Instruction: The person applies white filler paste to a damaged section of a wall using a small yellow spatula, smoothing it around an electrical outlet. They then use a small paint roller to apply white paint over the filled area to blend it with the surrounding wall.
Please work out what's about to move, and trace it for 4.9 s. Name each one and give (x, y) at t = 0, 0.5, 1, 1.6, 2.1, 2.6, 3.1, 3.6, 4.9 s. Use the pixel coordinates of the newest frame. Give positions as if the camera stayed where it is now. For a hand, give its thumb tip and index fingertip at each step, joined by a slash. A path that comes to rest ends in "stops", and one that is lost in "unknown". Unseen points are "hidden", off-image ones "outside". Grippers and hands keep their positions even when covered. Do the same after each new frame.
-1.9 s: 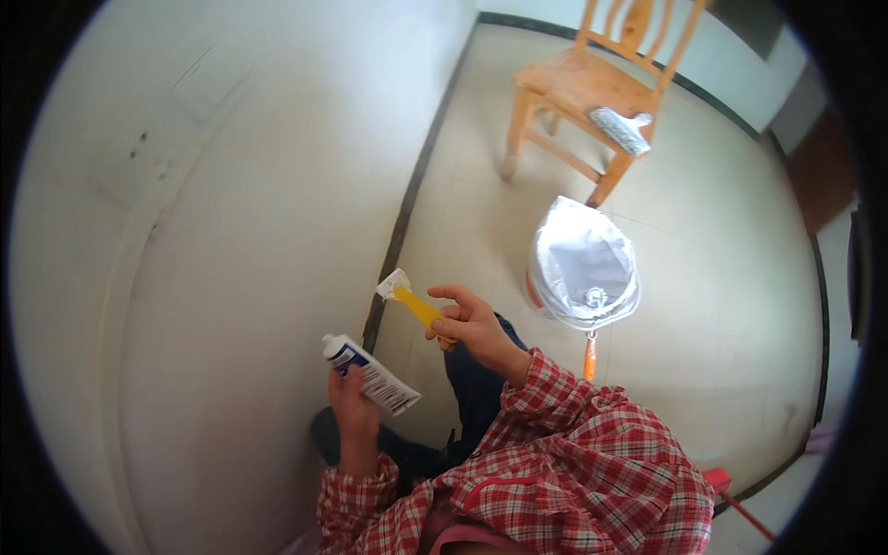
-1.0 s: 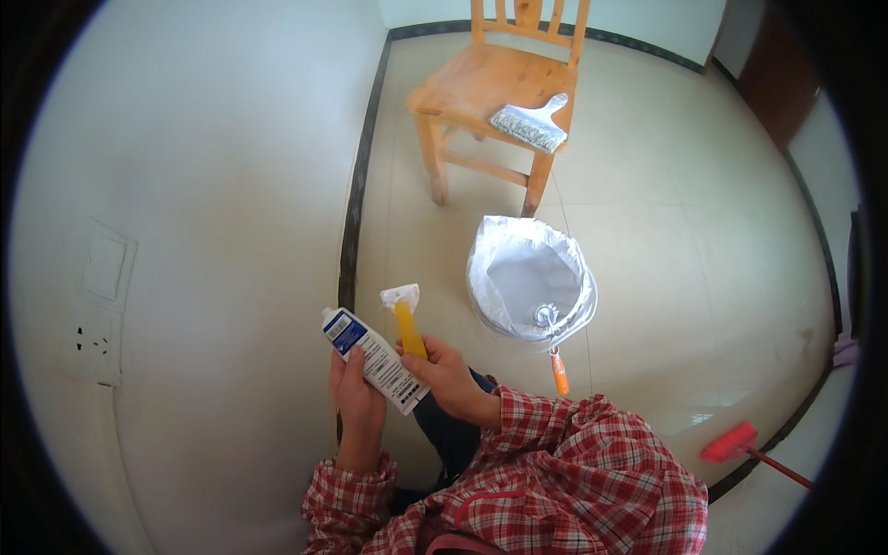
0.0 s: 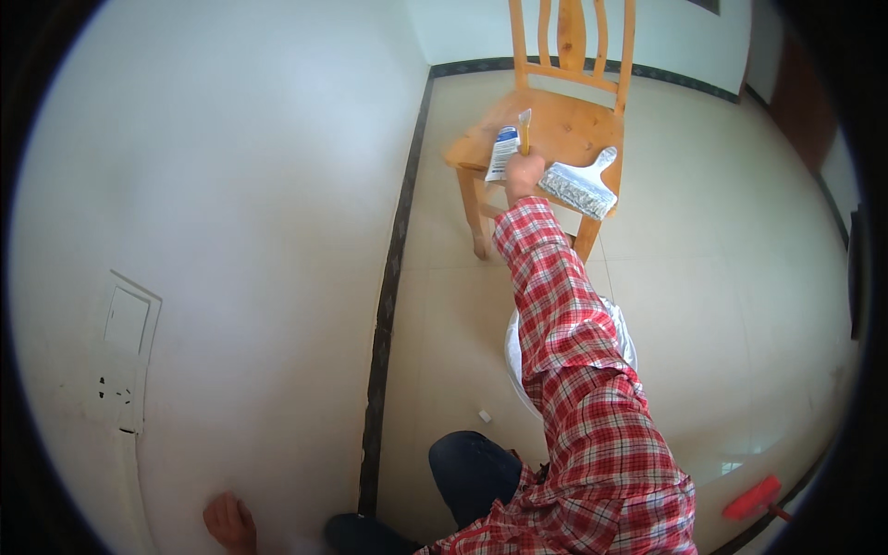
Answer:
small yellow spatula: (524, 135) (520, 117) (524, 145) (538, 150) stops
paint roller with orange handle: (585, 402) (585, 402) (585, 402) (585, 402) (593, 390) (589, 358) (595, 335) (587, 352) (117, 275)
left hand: (234, 503)/(226, 495) (239, 505)/(229, 497) (234, 501)/(225, 493) (234, 498)/(226, 491) (275, 497)/(268, 490) (338, 501)/(331, 493) (362, 501)/(355, 492) (369, 503)/(363, 495) (393, 506)/(388, 498)
right hand: (519, 152)/(520, 151) (529, 136)/(533, 129) (545, 142)/(545, 135) (637, 404)/(635, 399) (582, 435)/(590, 435) (593, 411)/(605, 403) (617, 346)/(621, 322) (618, 315)/(604, 307) (187, 330)/(213, 314)

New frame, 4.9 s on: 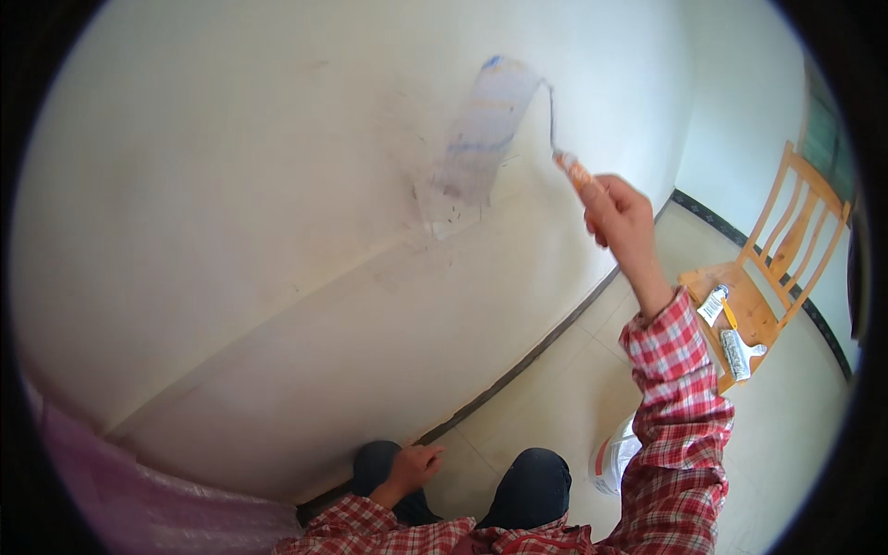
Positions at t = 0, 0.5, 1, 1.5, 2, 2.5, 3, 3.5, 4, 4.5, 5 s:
paint roller with orange handle: (493, 125) (432, 90) (456, 100) (491, 102) (404, 52) (445, 121) (594, 221) (698, 368) (658, 414) (632, 445) (639, 440)
left hand: (439, 460)/(441, 451) (439, 472)/(439, 462) (436, 474)/(435, 464) (436, 478)/(436, 468) (439, 475)/(437, 466) (449, 479)/(448, 469) (423, 463)/(424, 457) (564, 414)/(570, 394) (575, 515)/(598, 494) (473, 462)/(478, 453) (458, 475)/(461, 469)
right hand: (580, 188)/(577, 199) (542, 127)/(547, 132) (557, 141)/(563, 151) (577, 142)/(582, 154) (530, 115)/(539, 123) (546, 149)/(561, 154) (671, 246)/(678, 261) (725, 395)/(728, 409) (687, 429)/(696, 426) (640, 444)/(641, 444) (643, 435)/(647, 443)

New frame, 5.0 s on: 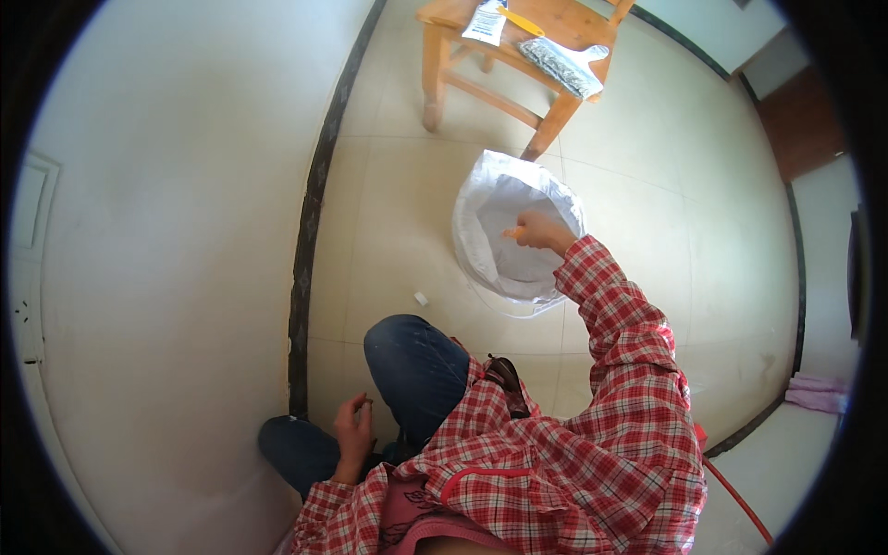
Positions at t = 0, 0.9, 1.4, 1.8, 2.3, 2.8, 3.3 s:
paint roller with orange handle: (511, 233) (504, 238) (542, 229) (551, 258) (558, 251) (557, 247) (569, 238)
right hand: (513, 231)/(523, 235) (505, 237)/(519, 243) (569, 278)/(580, 267) (539, 322)/(546, 323) (548, 313)/(552, 310) stops

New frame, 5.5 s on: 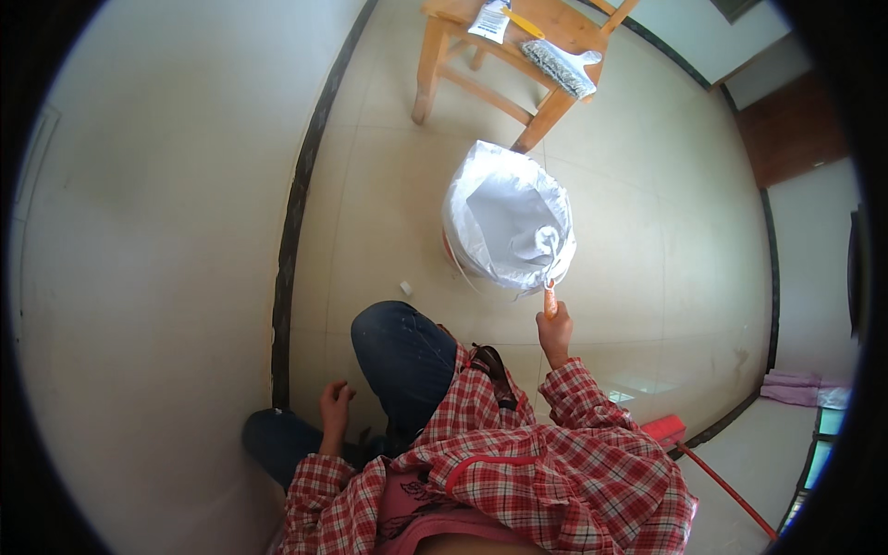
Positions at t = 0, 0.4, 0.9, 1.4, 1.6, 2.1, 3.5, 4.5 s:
paint roller with orange handle: (545, 253) (533, 238) (512, 247) (540, 216) (543, 216) (523, 218) hidden hidden
left hand: (346, 387)/(345, 382) (346, 386)/(346, 380) (345, 383)/(345, 377) (342, 383)/(342, 378) (342, 381)/(341, 375) (342, 381)/(342, 375) (344, 368)/(343, 363) (345, 365)/(346, 359)
right hand: (542, 312)/(548, 310) (558, 302)/(562, 295) (548, 295)/(551, 287) (549, 274)/(545, 272) (558, 273)/(546, 275) (539, 281)/(521, 286) (131, 47)/(165, 3) unknown

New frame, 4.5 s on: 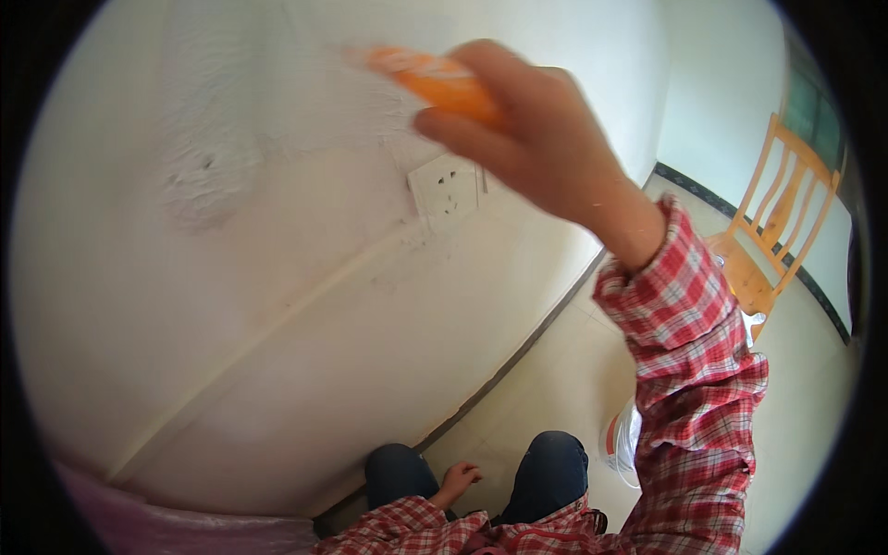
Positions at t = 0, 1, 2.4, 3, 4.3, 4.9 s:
paint roller with orange handle: (229, 104) (388, 124) (206, 216) (379, 89) (369, 168) (181, 305)
right hand: (433, 123)/(449, 79) (505, 154)/(536, 134) (361, 201)/(397, 159) (490, 96)/(532, 88) (494, 195)/(525, 176) (311, 297)/(336, 261)

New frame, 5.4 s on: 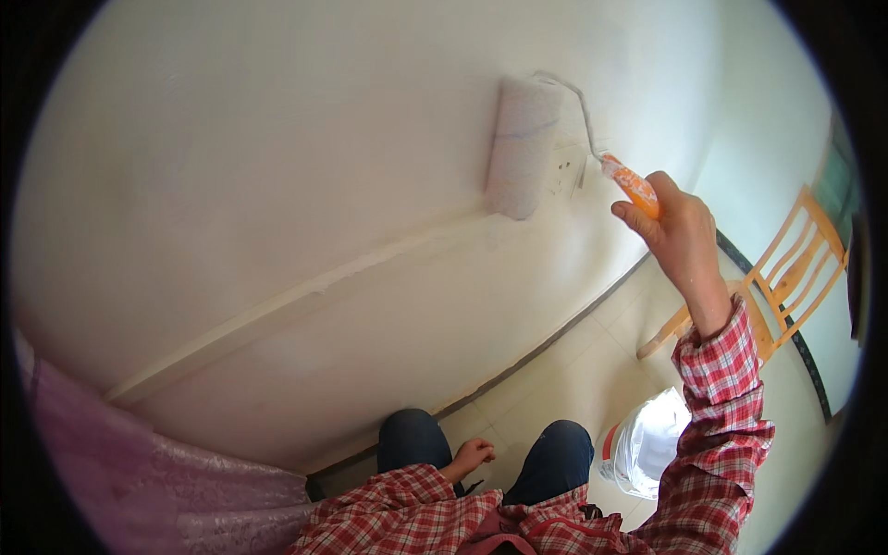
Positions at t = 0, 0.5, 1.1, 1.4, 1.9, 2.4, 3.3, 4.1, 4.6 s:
paint roller with orange handle: (530, 146) (134, 278) (591, 100) (503, 68) (188, 94) (593, 95) (549, 80) (655, 94) (529, 43)
right hand: (618, 209)/(652, 209) (277, 278)/(324, 239) (671, 174)/(675, 166) (636, 140)/(634, 131) (415, 120)/(453, 90) (670, 151)/(677, 143) (649, 130)/(663, 126) (701, 128)/(709, 126) (637, 78)/(647, 74)

